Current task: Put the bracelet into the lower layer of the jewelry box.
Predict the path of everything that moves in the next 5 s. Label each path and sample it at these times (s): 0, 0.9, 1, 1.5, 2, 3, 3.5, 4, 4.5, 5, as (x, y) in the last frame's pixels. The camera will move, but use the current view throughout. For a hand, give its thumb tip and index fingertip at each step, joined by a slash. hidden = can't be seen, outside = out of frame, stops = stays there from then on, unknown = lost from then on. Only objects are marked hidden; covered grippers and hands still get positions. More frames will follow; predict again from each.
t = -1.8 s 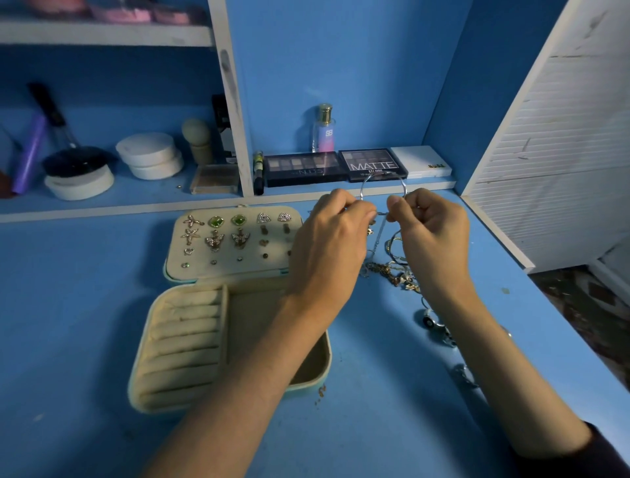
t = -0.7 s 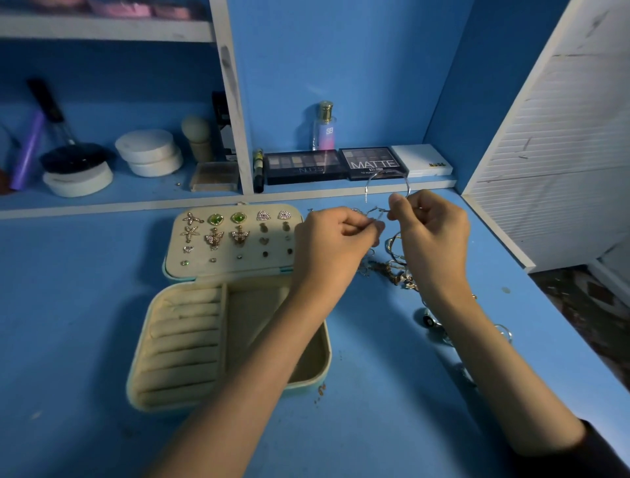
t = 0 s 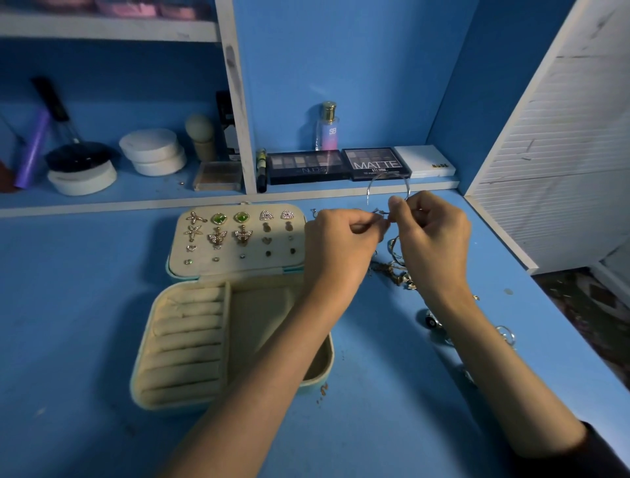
large silver hoop bracelet: (388, 192) (393, 193) (391, 195) (360, 212) (305, 265) (284, 309) (262, 304) (273, 306) (266, 307) (259, 308)
left hand: (387, 214)/(388, 222) (395, 226)/(383, 169) (388, 221)/(389, 192) (357, 210)/(356, 188) (274, 277)/(278, 275) (280, 301)/(284, 284) (257, 274)/(268, 277) (281, 324)/(272, 297) (290, 309)/(286, 306) (391, 261)/(407, 263)
right hand: (397, 195)/(402, 225) (401, 196)/(401, 222) (397, 199)/(401, 225) (363, 215)/(375, 243) (302, 256)/(289, 246) (272, 286)/(280, 289) (309, 246)/(304, 260) (310, 241)/(306, 255) (346, 221)/(343, 229) (447, 256)/(432, 252)

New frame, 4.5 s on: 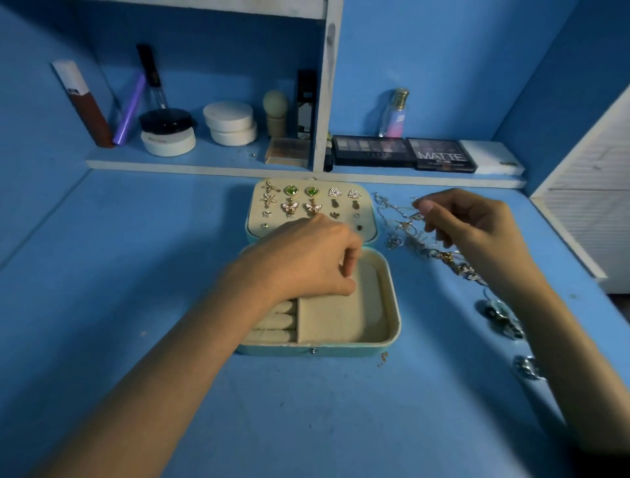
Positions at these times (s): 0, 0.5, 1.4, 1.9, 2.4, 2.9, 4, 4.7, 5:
gold hoop bracelet: hidden hidden (490, 242) (468, 231) (378, 242) (328, 307) (333, 314) (330, 309) (334, 325)
left hand: (356, 280)/(355, 276) (456, 249)/(472, 252) (437, 228)/(443, 229) (415, 197)/(412, 207) (348, 288)/(342, 291) (314, 217)/(322, 213) (295, 237)/(312, 252) (295, 238)/(311, 253) (296, 241)/(314, 257)
right hand: (420, 204)/(414, 212) (510, 252)/(496, 247) (496, 245)/(473, 244) (483, 215)/(465, 214) (389, 225)/(370, 223) (333, 288)/(309, 291) (344, 300)/(339, 302) (324, 297)/(336, 295) (325, 308)/(324, 308)

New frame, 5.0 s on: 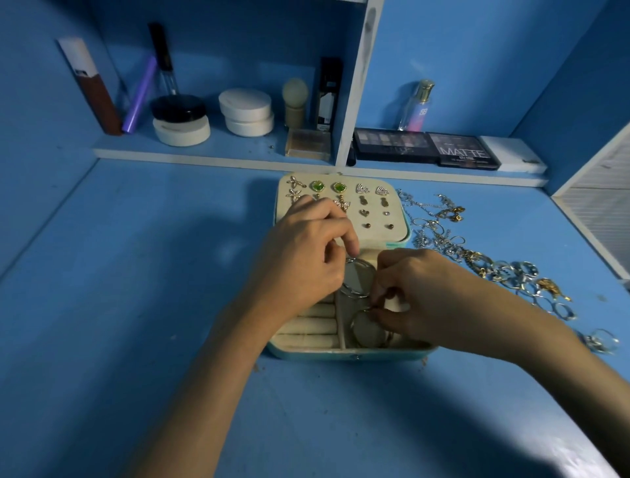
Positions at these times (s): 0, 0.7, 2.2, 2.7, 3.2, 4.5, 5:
small silver hoop: hidden hidden hidden hidden hidden (455, 204) (441, 200)
small silver hoop: hidden hidden hidden (472, 260) (478, 248) (475, 215) (459, 261)
left hand: (333, 241)/(351, 257) (333, 241)/(352, 260) (466, 237)/(477, 237) (468, 196)/(484, 187) (461, 214)/(476, 217) (449, 197)/(462, 192) (438, 191)/(445, 184)
right hand: (362, 311)/(361, 310) (388, 285)/(364, 288) (509, 261)/(492, 252) (515, 229)/(500, 232) (493, 238)/(477, 240) (491, 206)/(476, 205) (457, 249)/(443, 240)

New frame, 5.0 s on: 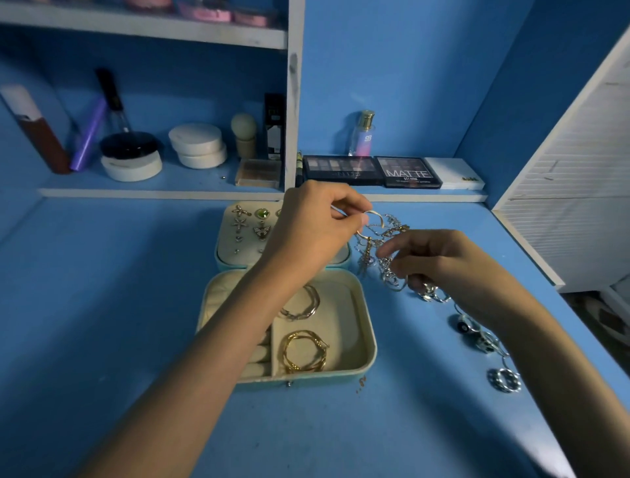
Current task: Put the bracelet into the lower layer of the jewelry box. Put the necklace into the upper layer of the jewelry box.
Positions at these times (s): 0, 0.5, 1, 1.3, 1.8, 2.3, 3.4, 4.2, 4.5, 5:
small silver hoop: (370, 222) (384, 222) (351, 275) (338, 300) (338, 296) (338, 296) (338, 296) (338, 296) (338, 296) hidden
small silver hoop: (394, 279) (401, 288) (406, 263) (378, 271) (348, 280) (341, 298) (341, 293) (341, 293) (341, 293) hidden
left hand: (366, 214)/(371, 207) (387, 214)/(392, 207) (352, 264)/(362, 261) (344, 281)/(356, 274) (353, 314)/(335, 277) (296, 242)/(308, 225) (228, 216)/(236, 194) (220, 223)/(231, 197) (186, 195)/(206, 190) (196, 202)/(212, 196)
right hand: (392, 267)/(376, 260) (397, 276)/(376, 233) (404, 256)/(393, 230) (381, 260)/(371, 243) (355, 267)/(353, 256) (349, 289)/(332, 281) (339, 245)/(337, 236) (345, 227)/(339, 210) (353, 220)/(345, 208) (364, 290)/(353, 285)

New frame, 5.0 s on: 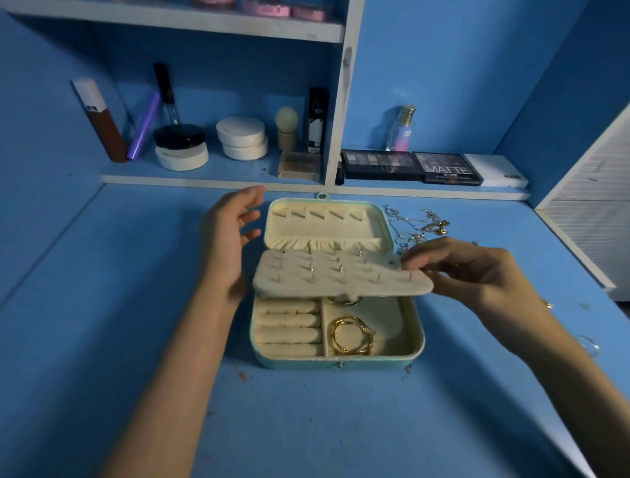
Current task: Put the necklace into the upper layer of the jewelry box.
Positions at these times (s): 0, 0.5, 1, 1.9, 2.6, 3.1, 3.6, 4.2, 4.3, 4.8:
teal jewelry box: (336, 284) (338, 282) (337, 271) (333, 269) (331, 268) (334, 267) stops
beaded chain necklace: (428, 262) (428, 262) (428, 262) (432, 260) (458, 229) (405, 208) (296, 198) (292, 215) stops
left hand: (250, 190)/(265, 185) (283, 224)/(293, 216) (279, 206)/(286, 192) (278, 200)/(280, 177) (277, 199)/(279, 177) (279, 201)/(279, 173) stops
right hand: (414, 280)/(404, 274) (388, 231)/(387, 220) (407, 218)/(401, 207) (435, 251)/(445, 256) (483, 188)/(493, 188) (404, 160)/(393, 136) (298, 147)/(280, 139) (315, 188)/(297, 176) (313, 201)/(305, 197) (300, 227)/(295, 231)

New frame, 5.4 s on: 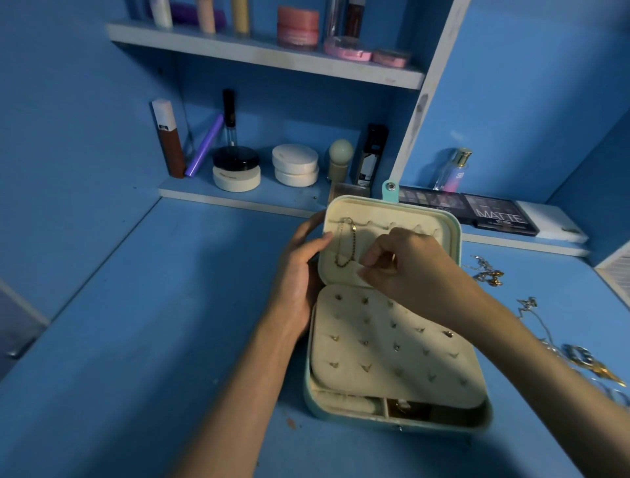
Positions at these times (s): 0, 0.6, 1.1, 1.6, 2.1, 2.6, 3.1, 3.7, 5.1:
thin chain necklace: (478, 291) (478, 291) (478, 291) (478, 291) (478, 291) (478, 291) (478, 291) (480, 291) (377, 232)
right hand: (359, 266)/(360, 265) (350, 251)/(352, 249) (375, 252)/(348, 254) (376, 255)/(349, 244) (375, 247)/(345, 217) (377, 259)/(351, 252) (475, 269)/(471, 266) (475, 287)/(485, 294) (380, 192)/(382, 174)

